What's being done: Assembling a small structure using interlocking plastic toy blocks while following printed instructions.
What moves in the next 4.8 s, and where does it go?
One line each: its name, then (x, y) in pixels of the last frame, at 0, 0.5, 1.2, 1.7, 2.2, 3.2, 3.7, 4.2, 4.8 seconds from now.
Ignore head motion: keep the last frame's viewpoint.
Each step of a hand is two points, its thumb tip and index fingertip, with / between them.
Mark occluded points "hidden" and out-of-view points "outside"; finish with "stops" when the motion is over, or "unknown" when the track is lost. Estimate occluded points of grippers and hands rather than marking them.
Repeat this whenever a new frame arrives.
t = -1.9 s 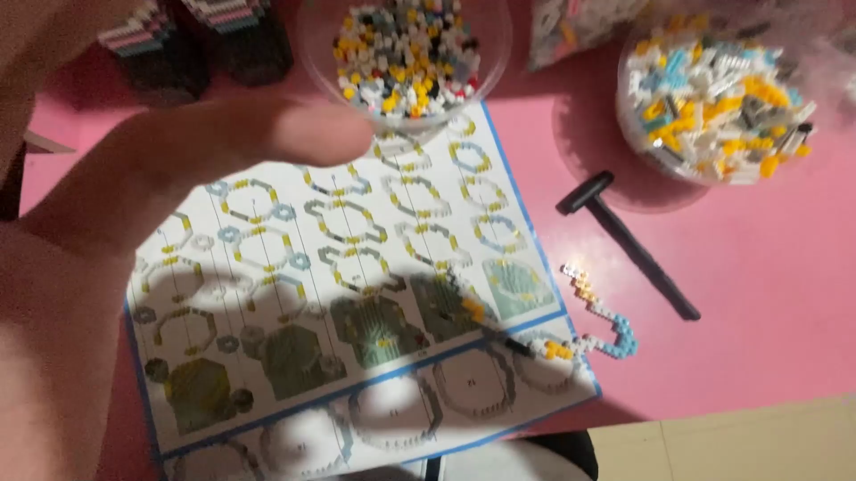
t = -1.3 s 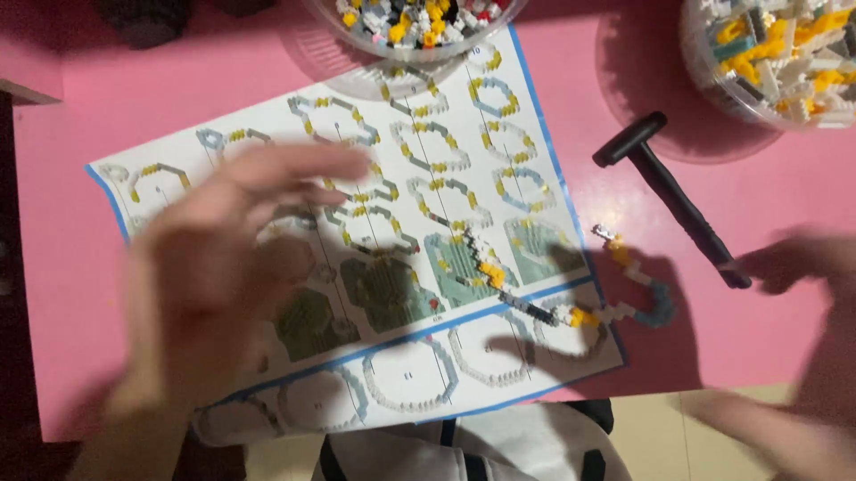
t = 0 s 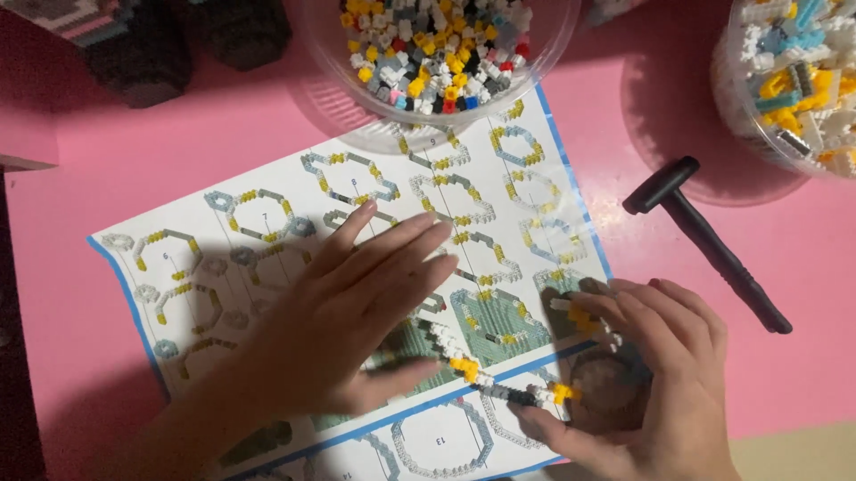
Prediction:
left hand: (451, 364)/(455, 268) (442, 437)/(472, 293) (437, 433)/(481, 321) (434, 438)/(479, 318) (445, 341)/(453, 311) (458, 396)/(474, 271) (485, 364)/(457, 219) (486, 416)/(522, 299) (492, 420)/(519, 300)
right hand: (521, 421)/(581, 301) (537, 409)/(597, 294) (567, 370)/(586, 304) (623, 374)/(637, 329) (663, 414)/(614, 390) (622, 398)/(614, 393) unknown

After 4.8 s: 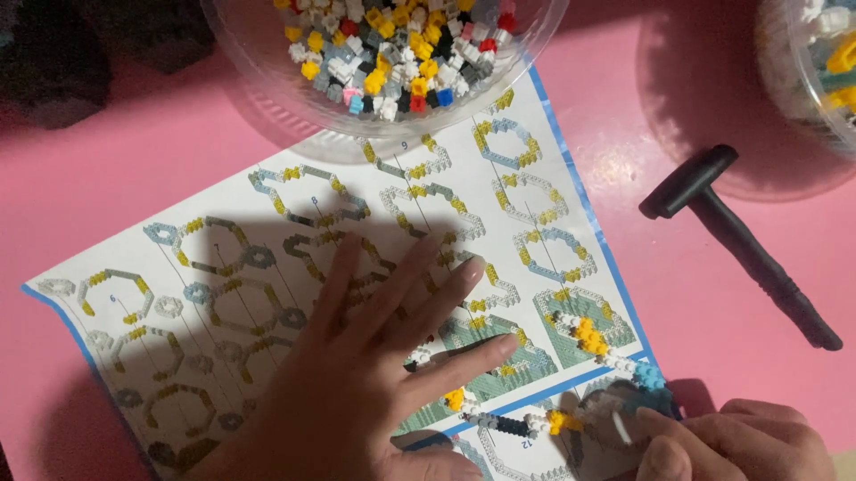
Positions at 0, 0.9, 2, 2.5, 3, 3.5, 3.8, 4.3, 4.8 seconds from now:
curved multicolored block assembly: (563, 422) (563, 422) outside (488, 462) (461, 444) (470, 440) (463, 450) stops
left hand: outside/(517, 336) (483, 456)/(517, 343) outside/(455, 419) (469, 477)/outside (396, 435)/(460, 418) (444, 462)/(472, 445) outside/(466, 445) (443, 467)/(478, 448) (452, 451)/(477, 453)
right hand: (650, 424)/(633, 419) (646, 406)/(655, 394) outside (504, 473)/(485, 468) (508, 460)/(507, 454) (421, 7)/(445, 25) (429, 15)/(461, 42) (437, 24)/(467, 23) unknown

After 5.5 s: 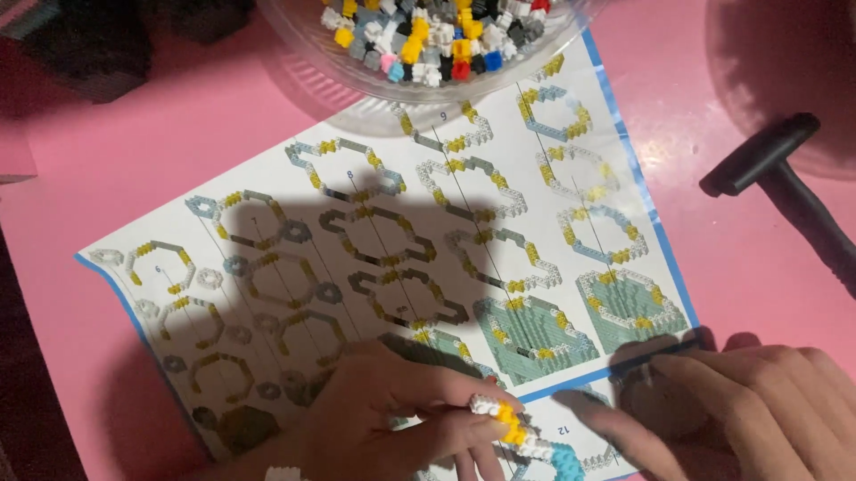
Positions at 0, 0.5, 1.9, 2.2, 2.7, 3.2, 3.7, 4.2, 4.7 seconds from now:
curved multicolored block assembly: (524, 444) (525, 447) (489, 473) (485, 474) (483, 478) (474, 473) (474, 474) (530, 480) (586, 437)
tiny gray block: hidden hidden (492, 449) (493, 453) (491, 453) (490, 452) (488, 449) (500, 450) (617, 334)
left hand: (492, 419)/(521, 417) (489, 425)/(518, 422) (477, 469)/(408, 474) (471, 477)/(392, 469) (471, 475)/(391, 480) (467, 472)/(375, 465) (463, 471)/(381, 460) (456, 474)/(508, 435) (487, 475)/(487, 372)
right hand: (565, 390)/(656, 362) (603, 382)/(626, 369) (514, 455)/(493, 437) (517, 456)/(493, 431) (515, 455)/(493, 439) (504, 455)/(490, 449) (512, 453)/(487, 435) (602, 474)/outside (663, 408)/(683, 383)

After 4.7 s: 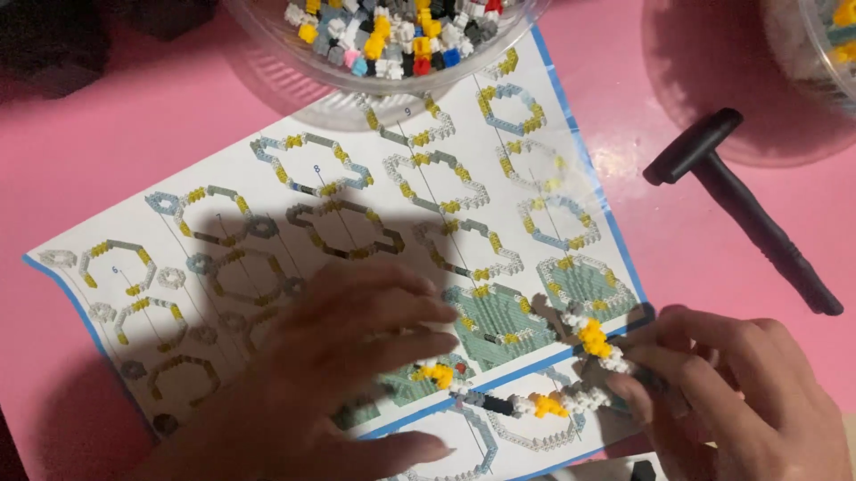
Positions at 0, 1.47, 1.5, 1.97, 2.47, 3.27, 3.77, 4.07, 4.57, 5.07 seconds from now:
curved multicolored block assembly: (547, 405) (573, 423) (573, 423) (573, 423) (573, 423) (573, 423) (573, 423) (573, 423) (573, 423) (588, 399)
left hand: (453, 437)/(451, 341) (476, 416)/(462, 389) (476, 416)/(461, 390) (479, 411)/(460, 394) (481, 416)/(463, 386) (483, 416)/(459, 408) (481, 429)/(486, 418) (488, 440)/(496, 415) unknown
right hand: (615, 373)/(632, 350) outside outside outside outside outside (602, 284)/(598, 259) (602, 299)/(601, 268) unknown

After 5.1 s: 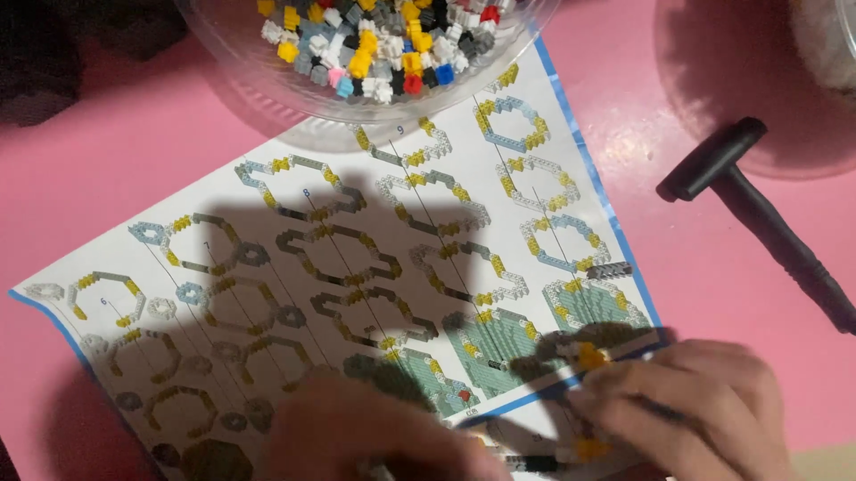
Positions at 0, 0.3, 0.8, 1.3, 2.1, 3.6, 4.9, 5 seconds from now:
curved multicolored block assembly: (588, 448) (581, 451) outside (528, 470) (528, 454) (524, 456) (512, 440) (509, 439)
tiny gray block: (563, 344) (561, 342) (558, 416) hidden hidden hidden hidden hidden
long gray brick: (379, 472) (463, 382) (475, 400) (498, 415) (496, 418) (494, 424) hidden hidden
left hand: outside/(501, 470) (460, 399)/(485, 372) (461, 394)/(498, 373) (485, 398)/(498, 393) (481, 406)/(489, 403) (480, 411)/(478, 410) stops
right hand: (599, 443)/(588, 404) (561, 355)/(581, 331) (561, 452)/(573, 416) (532, 459)/(531, 443) (527, 433)/(518, 426) (523, 433)/(523, 432) (507, 422)/(512, 430) (506, 420)/(509, 429)

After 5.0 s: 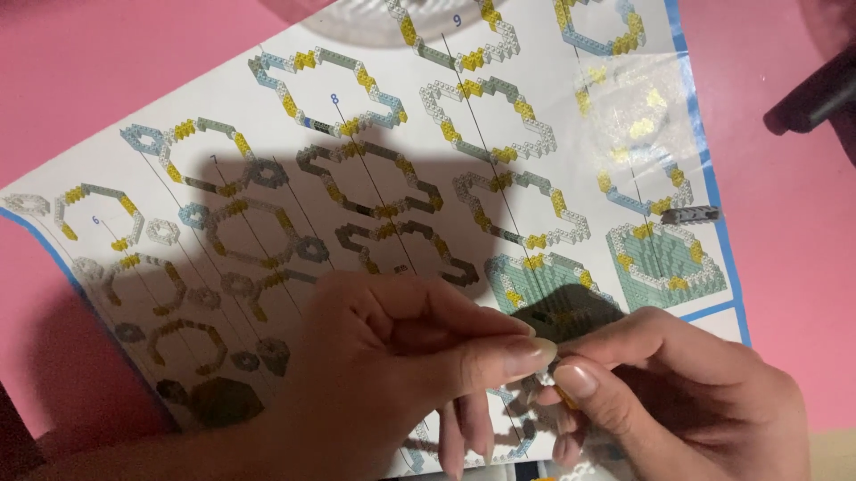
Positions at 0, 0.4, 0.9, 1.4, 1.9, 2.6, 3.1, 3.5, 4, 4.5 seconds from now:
curved multicolored block assembly: (562, 394) (587, 406) (591, 409) (596, 415) (591, 401) (588, 394) (593, 385) (590, 391) (602, 420) (592, 449)
long gray brick: hidden (562, 378) (547, 376) (536, 374) (553, 367) (555, 358) (557, 353) (562, 366) (567, 395) (595, 323)
left hand: (537, 353)/(535, 359) (544, 374)/(537, 361) (557, 392)/(558, 361) (545, 381)/(539, 375) (541, 375)/(544, 356) (544, 357)/(547, 344) (540, 340)/(552, 323) (543, 357)/(554, 333) (537, 384)/(566, 326) (529, 345)/(536, 276)
right hand: (557, 373)/(558, 384) (557, 444)/(579, 378) (540, 399)/(554, 381) (550, 408)/(581, 377) (550, 418)/(588, 377) (548, 389)/(577, 360) (548, 366)/(552, 359) (529, 377)/(535, 366) (537, 409)/(586, 443) (627, 358)/(636, 380)

